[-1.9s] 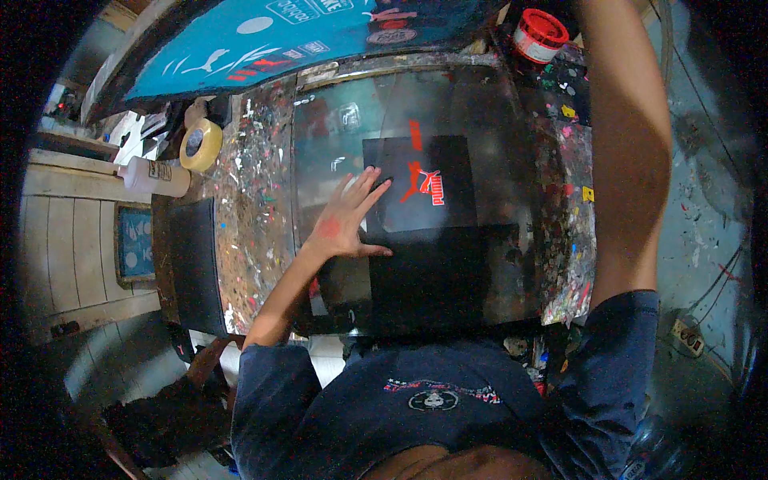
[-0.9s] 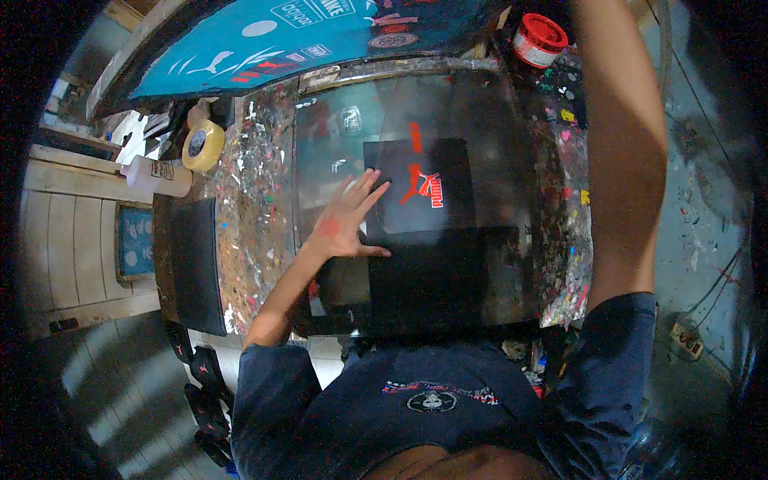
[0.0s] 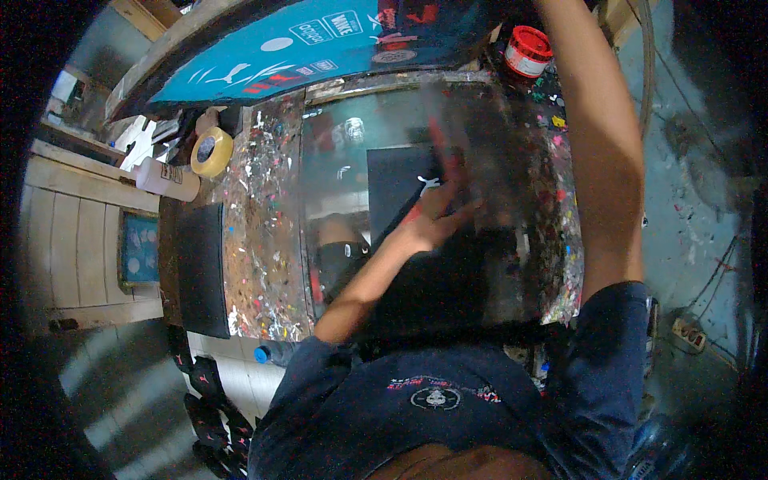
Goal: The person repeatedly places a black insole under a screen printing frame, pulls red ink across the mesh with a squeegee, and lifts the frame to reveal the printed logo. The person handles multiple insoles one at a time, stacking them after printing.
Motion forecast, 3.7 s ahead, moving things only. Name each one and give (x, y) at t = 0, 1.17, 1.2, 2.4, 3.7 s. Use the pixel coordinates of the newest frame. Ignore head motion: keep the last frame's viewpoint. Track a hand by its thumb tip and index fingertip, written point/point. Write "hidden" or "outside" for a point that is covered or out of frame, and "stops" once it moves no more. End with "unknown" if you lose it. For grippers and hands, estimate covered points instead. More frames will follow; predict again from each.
wooden screen printing frame with blue mesh: (314, 46) (353, 175) (351, 176) (315, 60) (304, 48)
small ink-covered squeegee: hidden (423, 176) (424, 192) hidden hidden
clear plastic film with red logo: (468, 162) (530, 154) (530, 154) (530, 154) (490, 156)
black insole sheet with Puma logo: (426, 246) (426, 246) (426, 246) (419, 235) (205, 282)
left hand: (478, 218)/(470, 168) (381, 275)/(353, 245) (381, 276)/(352, 246) (391, 186)/(382, 169) (476, 213)/(477, 201)
right hand: outside (417, 193)/(421, 177) (419, 210)/(422, 194) (386, 15)/outside outside

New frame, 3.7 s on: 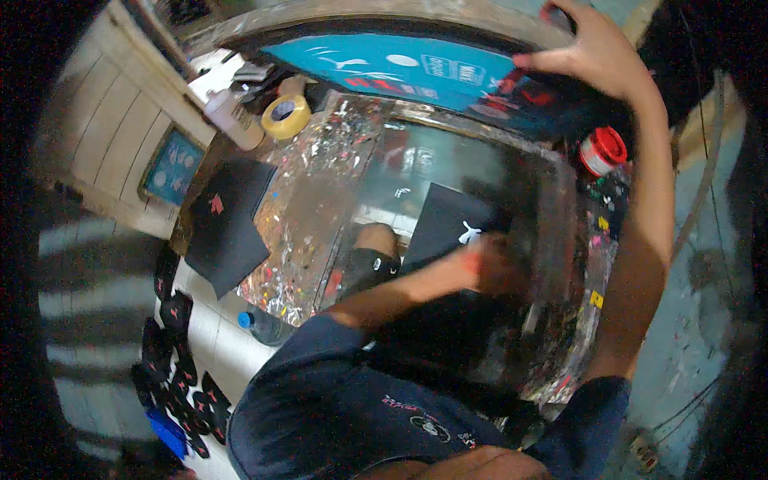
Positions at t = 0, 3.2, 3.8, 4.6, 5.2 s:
wooden screen printing frame with blue mesh: (426, 70) (435, 75) (417, 178) (410, 202) (408, 202)
clear plastic film with red logo: (540, 234) (586, 248) stops
black insole sheet with Puma logo: (446, 258) (446, 282) (432, 327) stops
left hand: (503, 279)/(508, 268) (396, 289)/(429, 232) (409, 269)/(390, 188) (398, 296)/(390, 263) (396, 301)/(383, 265)
right hand: (527, 59)/(554, 13) (512, 30)/(539, 8) (464, 252)/(499, 215) (483, 207)/(497, 190) (474, 198)/(483, 176)

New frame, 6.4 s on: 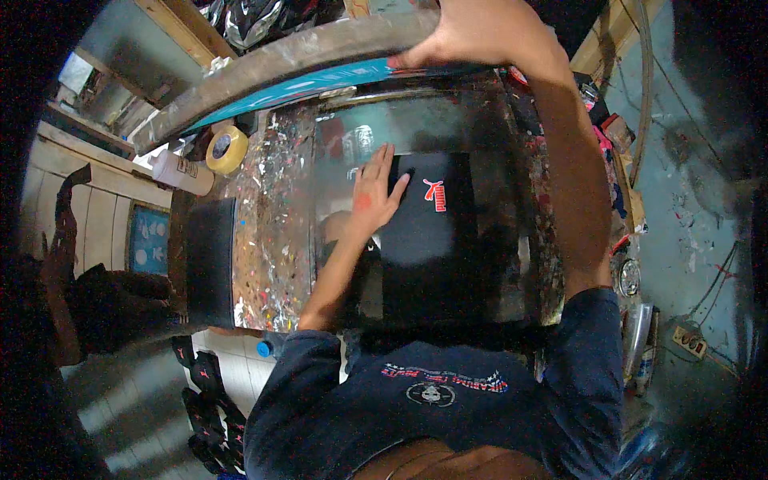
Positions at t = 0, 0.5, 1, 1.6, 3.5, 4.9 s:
wooden screen printing frame with blue mesh: (330, 66) (332, 54) (322, 59) (342, 54) (338, 51) (337, 48)
clear plastic film with red logo: (548, 157) (548, 157) (548, 157) (510, 162) (528, 149) (528, 149)
black insole sheet with Puma logo: (428, 236) (407, 225) (229, 267) (229, 267) hidden hidden
left hand: (405, 175)/(390, 148) (354, 189)/(349, 176) (378, 159)/(360, 144) (493, 236)/(489, 214) unknown
right hand: (401, 61)/outside (410, 16)/outside (414, 14)/outside (403, 11)/outside outside outside

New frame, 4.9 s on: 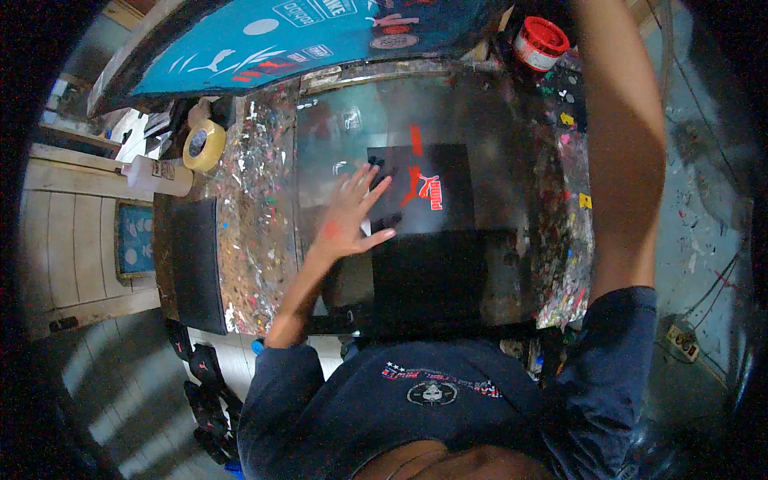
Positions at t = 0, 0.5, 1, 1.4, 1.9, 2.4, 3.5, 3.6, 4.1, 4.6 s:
wooden screen printing frame with blue mesh: (306, 32) (324, 150) (348, 169) (354, 167) (346, 171) (295, 51) (269, 41) (265, 42) (317, 31) (309, 37)
small ink-covered squeegee: hidden hidden (433, 215) (428, 160) (432, 235) hidden hidden hidden hidden hidden
clear plastic film with red logo: (438, 161) (438, 161) (438, 161) (438, 161) (438, 161) (438, 161) (438, 161) (574, 136) (474, 159) (532, 160)
black insole sheet with Puma logo: (426, 236) (390, 324) (390, 324) (390, 324) (390, 324) (425, 234) (215, 260) stops
left hand: (391, 228)/(384, 175) (372, 233)/(295, 162) (381, 268)/(356, 234) (385, 273)/(358, 242) (363, 271)/(333, 236) (395, 174)/(380, 144) (540, 208)/(534, 186) (552, 228)/(550, 210) (399, 237)/(379, 177) (390, 252)/(392, 191)
right hand: outside (408, 197)/(443, 135) (424, 220)/(425, 195) (419, 163)/(423, 143) (415, 269)/(424, 229) (406, 44)/outside outside outside outside outside

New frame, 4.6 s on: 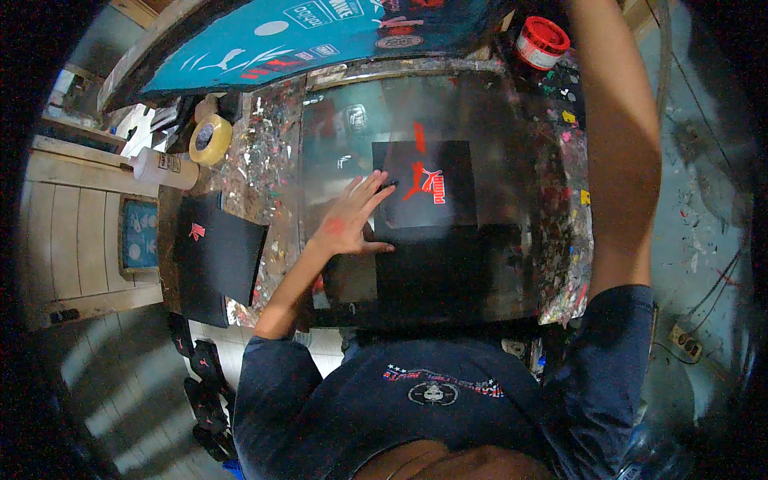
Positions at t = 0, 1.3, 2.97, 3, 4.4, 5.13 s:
wooden screen printing frame with blue mesh: (314, 34) (312, 51) (341, 165) (343, 166) (296, 45) (312, 22)
black insole sheet with Puma logo: (427, 230) (425, 293) (425, 293) (425, 293) (423, 231) (275, 213)
left hand: (392, 248)/(394, 187) (484, 227)/(452, 151) (382, 271)/(361, 242) (382, 271)/(361, 243) (394, 173)/(379, 149) (265, 152)/(211, 151)
right hand: outside (412, 48)/outside (420, 158)/(422, 139) (423, 166)/(423, 147) outside outside

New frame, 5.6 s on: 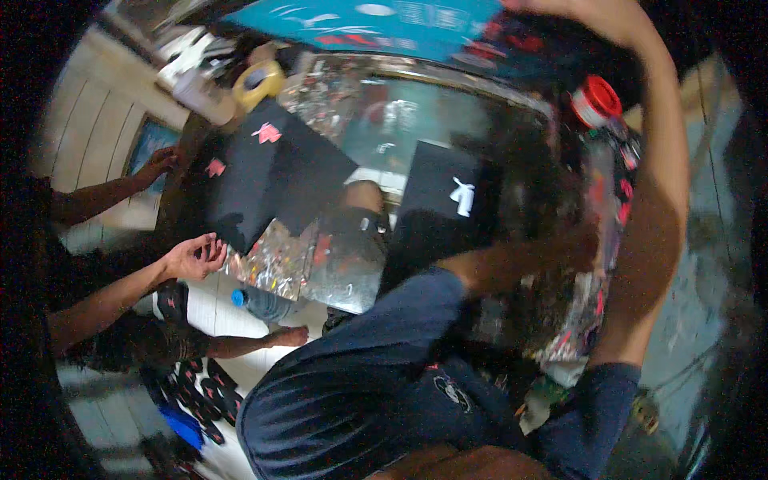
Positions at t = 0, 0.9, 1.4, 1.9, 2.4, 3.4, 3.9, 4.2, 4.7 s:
wooden screen printing frame with blue mesh: (402, 24) (427, 21) (422, 21) (421, 20) (426, 13) (399, 152) (400, 152) (394, 151) (394, 152)
small ink-covered squeegee: hidden hidden hidden hidden hidden (468, 152) (464, 145) (451, 235) (456, 239)
clear plastic film with red logo: (600, 210) (479, 175) (479, 175) (479, 175) (486, 173) (583, 194) stops
black insole sheet with Puma logo: (438, 228) (446, 236) (446, 237) (445, 238) (428, 294) stops
left hand: (560, 283)/(565, 265) (405, 237)/(432, 182) unknown
right hand: (518, 2)/outside outside outside outside outside (455, 160)/(463, 139) (451, 153)/(455, 136) (455, 237)/(443, 217) (473, 197)/(495, 190)

